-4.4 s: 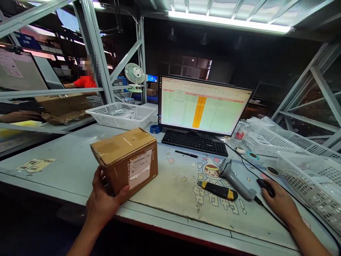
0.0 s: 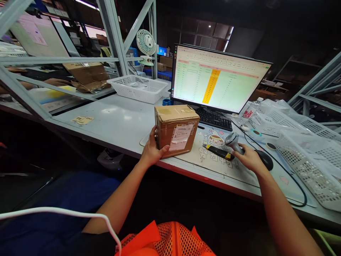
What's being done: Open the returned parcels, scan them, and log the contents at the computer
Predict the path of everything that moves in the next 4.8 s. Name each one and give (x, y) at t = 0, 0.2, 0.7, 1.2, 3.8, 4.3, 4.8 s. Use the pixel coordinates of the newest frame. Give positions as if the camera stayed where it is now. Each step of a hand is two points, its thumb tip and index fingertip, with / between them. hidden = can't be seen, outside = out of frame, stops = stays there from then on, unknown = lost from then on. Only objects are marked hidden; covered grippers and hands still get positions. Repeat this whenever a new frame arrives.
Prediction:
brown cardboard parcel with shipping label: (176, 130) (176, 130) (173, 130) (171, 132) (176, 130) (175, 130) (164, 137)
gray barcode scanner: (234, 144) (235, 146) (239, 153) stops
black computer mouse: (265, 160) (265, 160) (264, 160) (258, 157) hidden hidden (261, 155)
right hand: (233, 151)/(237, 145) (235, 151)/(242, 145) (262, 154)/(268, 149) (255, 157)/(257, 151) unknown

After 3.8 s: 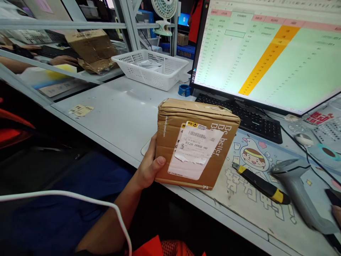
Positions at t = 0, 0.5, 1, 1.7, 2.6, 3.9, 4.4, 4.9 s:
brown cardboard parcel with shipping label: (195, 144) (193, 144) (175, 148) (184, 150) (176, 144) hidden hidden hidden
gray barcode scanner: (298, 192) (298, 192) (298, 192) (289, 171) (281, 186) stops
left hand: (161, 156)/(165, 132) (162, 156)/(166, 132) (159, 153)/(161, 135) (161, 155)/(161, 133) (160, 153)/(160, 137) unknown

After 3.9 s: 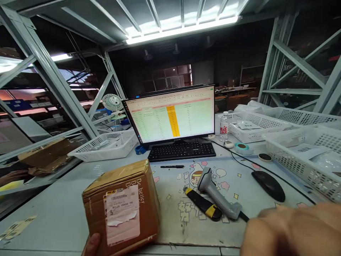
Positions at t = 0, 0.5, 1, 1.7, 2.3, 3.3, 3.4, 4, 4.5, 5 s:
brown cardboard parcel with shipping label: hidden hidden hidden (133, 210) (128, 211) (137, 202) (136, 202) (141, 199) (128, 208) (133, 209)

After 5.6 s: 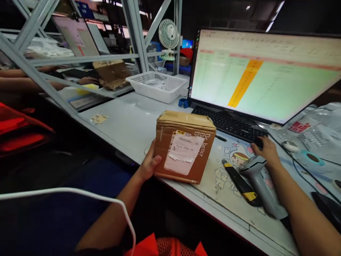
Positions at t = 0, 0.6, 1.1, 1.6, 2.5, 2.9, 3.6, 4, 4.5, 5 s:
brown cardboard parcel with shipping label: (184, 147) (186, 146) (186, 146) (186, 146) (165, 145) (166, 145) (168, 146) (169, 146) (177, 150) (178, 150)
left hand: (158, 155)/(163, 139) (159, 156)/(163, 137) (159, 157)/(163, 137) (159, 156)/(163, 137) (156, 151)/(156, 140) (156, 150)/(157, 141) (159, 151)/(157, 141) (158, 151)/(158, 141) (158, 152)/(160, 140) (156, 151)/(157, 137)
right hand: (250, 144)/(255, 137) (251, 144)/(255, 138) (251, 144)/(255, 138) (252, 144)/(255, 137) (257, 140)/(261, 134) (253, 135)/(254, 133) (261, 138)/(256, 134) (262, 141)/(258, 136) (258, 141)/(255, 136) (254, 145)/(255, 137)

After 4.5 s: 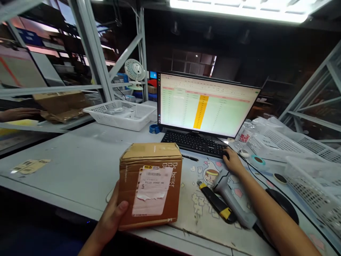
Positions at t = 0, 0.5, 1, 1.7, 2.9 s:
brown cardboard parcel with shipping label: (150, 185) (152, 185) (160, 178) stops

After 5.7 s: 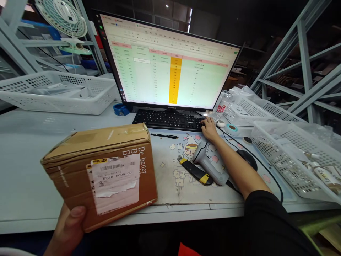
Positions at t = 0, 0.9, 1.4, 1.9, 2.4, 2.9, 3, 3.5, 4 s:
brown cardboard parcel with shipping label: (106, 176) (128, 167) (129, 168) (129, 168) (128, 167) (129, 165) (129, 166) (128, 168) (127, 169)
left hand: (87, 199)/(89, 177) (81, 206)/(91, 170) (82, 206)/(92, 170) (81, 206)/(92, 170) (81, 207)/(92, 171) (78, 207)/(89, 174) (78, 207)/(90, 174) (79, 207)/(94, 173) (79, 208)/(94, 172)
right hand: (202, 128)/(199, 125) (206, 134)/(206, 127) stops

